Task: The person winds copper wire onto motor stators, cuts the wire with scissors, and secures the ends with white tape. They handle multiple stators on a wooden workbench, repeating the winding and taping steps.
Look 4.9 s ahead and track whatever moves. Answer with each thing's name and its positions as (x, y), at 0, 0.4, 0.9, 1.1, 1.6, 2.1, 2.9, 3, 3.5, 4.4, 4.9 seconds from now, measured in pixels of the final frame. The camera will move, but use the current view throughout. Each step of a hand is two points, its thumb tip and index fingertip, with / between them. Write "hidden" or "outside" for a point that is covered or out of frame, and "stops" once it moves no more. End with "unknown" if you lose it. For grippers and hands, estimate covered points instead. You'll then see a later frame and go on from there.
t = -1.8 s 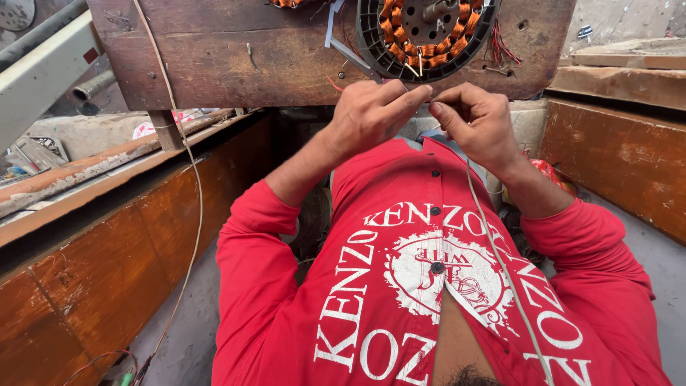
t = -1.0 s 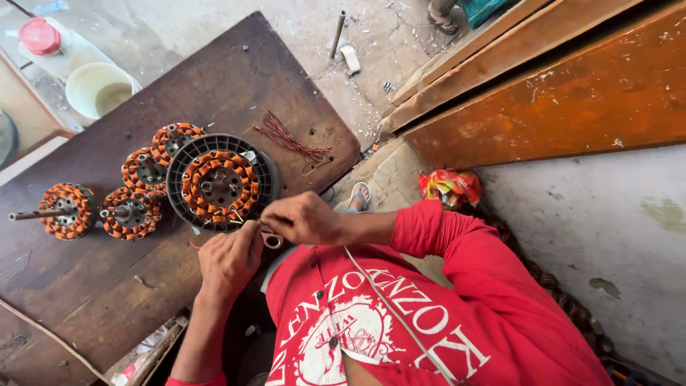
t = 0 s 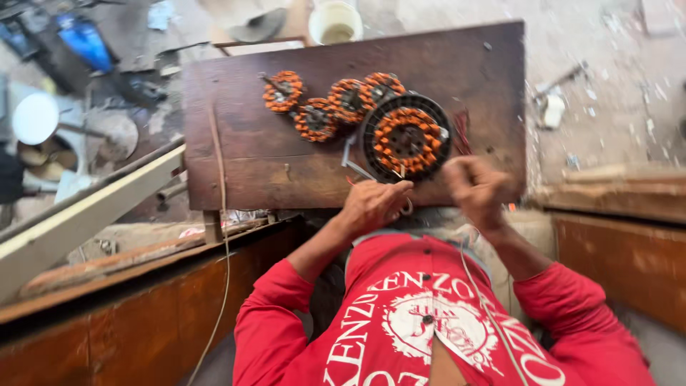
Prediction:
red lead wire: (353, 182) hidden hidden hidden (350, 202) (344, 191) (366, 193) stops
left hand: (406, 202)/(405, 186) (404, 204)/(405, 192) (402, 203)/(405, 188) (402, 205)/(406, 191) (345, 230)/(354, 222) (333, 192)/(336, 186) (357, 205)/(344, 199) (369, 225)/(358, 202) (404, 218)/(380, 167) (429, 200)/(425, 174) (410, 180)/(421, 185)
right hand: (449, 168)/(449, 167) (463, 144)/(485, 120) (414, 198)/(416, 191) (420, 195)/(418, 202) (411, 199)/(411, 194) (415, 189)/(416, 180) (424, 178)/(418, 191) (447, 172)/(437, 177) (460, 126)/(449, 112) (458, 172)/(453, 168) (422, 196)/(411, 190)

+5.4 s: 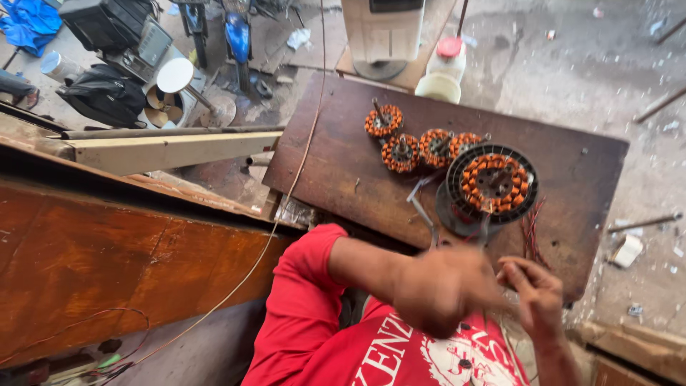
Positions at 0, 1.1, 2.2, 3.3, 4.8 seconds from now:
copper-wound stator on black spool: (493, 183) (502, 182) (514, 190) stops
black lead wire: hidden hidden (491, 239) (478, 227) hidden
left hand: (458, 259)/(465, 282) (498, 319)/(501, 323) (481, 241)/(483, 233) (479, 236)/(488, 225) (478, 239)/(492, 229)
right hand: (511, 267)/(504, 261) (513, 217)/(524, 196) (490, 246)/(508, 233) (487, 249)/(490, 232) (494, 238)/(486, 242)

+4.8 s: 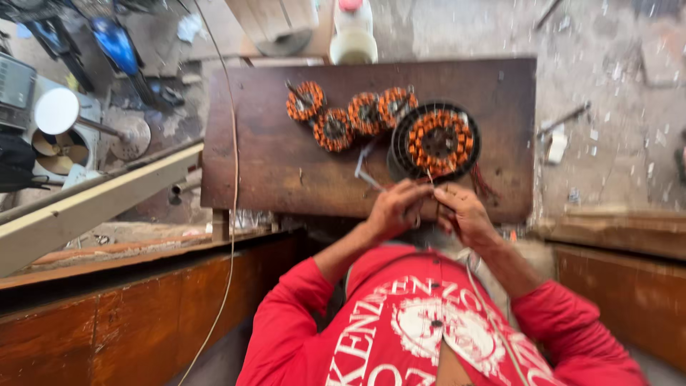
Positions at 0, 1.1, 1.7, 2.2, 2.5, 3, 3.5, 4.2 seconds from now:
left hand: (420, 196)/(429, 183) (427, 202)/(433, 188) (427, 206)/(432, 193) (426, 206)/(433, 192) (426, 205)/(431, 191) (424, 202)/(416, 182) (418, 202)/(424, 188) (411, 211)/(421, 199)
right hand: (434, 188)/(429, 194) (438, 204)/(436, 201) (440, 200)/(441, 195) (438, 201)/(440, 196) (442, 200)/(443, 195) (492, 159)/(491, 162) (437, 197)/(444, 189) (431, 198)/(434, 193)

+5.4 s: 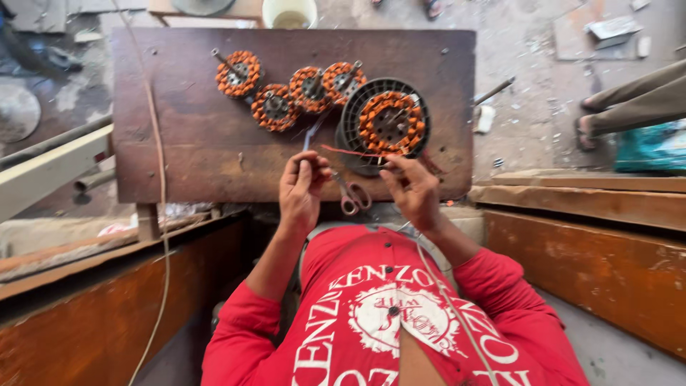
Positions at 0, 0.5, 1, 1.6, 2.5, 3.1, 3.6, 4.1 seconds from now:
black lead wire: hidden hidden hidden hidden (470, 240) (464, 237) (466, 214) hidden
left hand: (304, 163)/(313, 155) (311, 158)/(312, 153) (320, 217)/(305, 188) (304, 223)/(289, 205) (484, 184)/(483, 179) (487, 180)/(490, 178) (480, 183)/(479, 181) (481, 122)/(482, 128)
right hand: (386, 173)/(392, 159) (383, 175)/(382, 175) (451, 121)/(450, 121) (418, 124)/(424, 123) (484, 192)/(491, 189) (490, 192)/(482, 188) (478, 194)/(472, 189) (471, 205)/(470, 196)

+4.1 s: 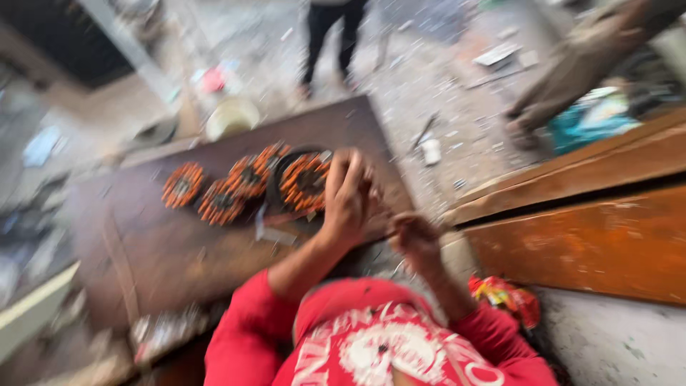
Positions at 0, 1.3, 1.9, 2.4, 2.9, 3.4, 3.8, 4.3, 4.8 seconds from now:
black lead wire: hidden (433, 274) (406, 281) (359, 256) (336, 244) (329, 231) (324, 222) (317, 209) (331, 215)
left hand: (358, 160)/(362, 164) outside (385, 380)/(411, 379) (408, 305)/(413, 305) (335, 261)/(333, 256) (315, 241)/(315, 236) (319, 228)/(317, 223) (314, 227)/(311, 221) (326, 226)/(323, 215)
right hand: (402, 228)/(399, 221) (387, 204)/(383, 196) (395, 204)/(389, 198) (394, 204)/(389, 196) (349, 239)/(339, 237) (326, 219)/(309, 191) (330, 220)/(332, 205) (320, 214)/(317, 194) (332, 222)/(337, 202)

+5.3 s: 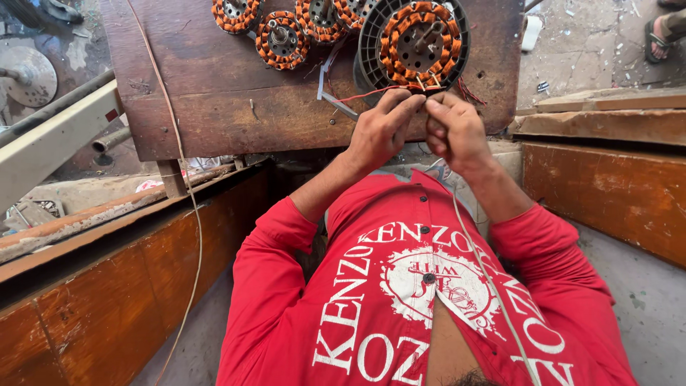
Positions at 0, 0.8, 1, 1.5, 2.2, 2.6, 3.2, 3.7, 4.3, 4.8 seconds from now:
left hand: (406, 117)/(418, 98) (409, 114)/(419, 97) (408, 111)/(419, 96) (406, 110)/(421, 94) (403, 115)/(416, 100) (405, 111)/(417, 96) (412, 113)/(418, 99) (414, 120)/(424, 104) (418, 122)/(415, 116) (419, 114)/(421, 98)
right hand: (424, 112)/(426, 106) (426, 107)/(436, 91) (429, 104)/(433, 95) (429, 96)/(419, 107) (427, 108)/(429, 103) (424, 99)/(417, 105) (428, 112)/(427, 111) (435, 113)/(438, 105) (430, 117)/(432, 111) (458, 82)/(458, 80)

